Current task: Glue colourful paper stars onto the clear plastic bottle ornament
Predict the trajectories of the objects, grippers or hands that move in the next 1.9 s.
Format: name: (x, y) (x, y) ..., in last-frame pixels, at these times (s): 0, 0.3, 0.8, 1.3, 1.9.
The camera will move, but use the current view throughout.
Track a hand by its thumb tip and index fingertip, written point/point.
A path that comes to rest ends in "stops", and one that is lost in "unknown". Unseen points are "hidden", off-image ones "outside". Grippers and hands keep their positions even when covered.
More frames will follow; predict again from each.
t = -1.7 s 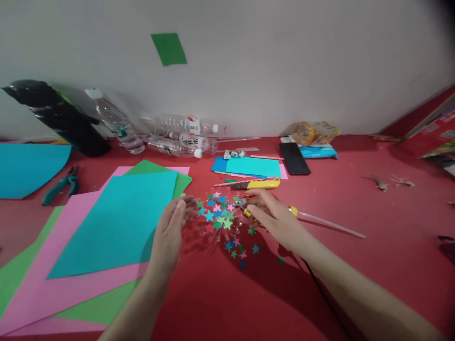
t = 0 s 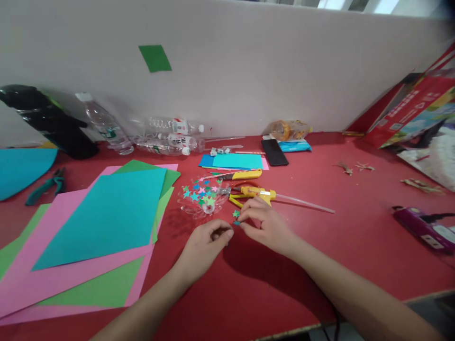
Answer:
small teal paper star: (237, 224) (237, 232) (237, 238) (212, 219) (209, 213)
left hand: (231, 231)/(232, 238) (236, 234)/(235, 241) (237, 241)/(235, 250) (207, 221)/(210, 226) (205, 215)/(207, 223)
right hand: (241, 222)/(240, 225) (242, 233)/(240, 235) (241, 235)/(243, 240) (263, 202)/(277, 212) (259, 223)/(253, 221)

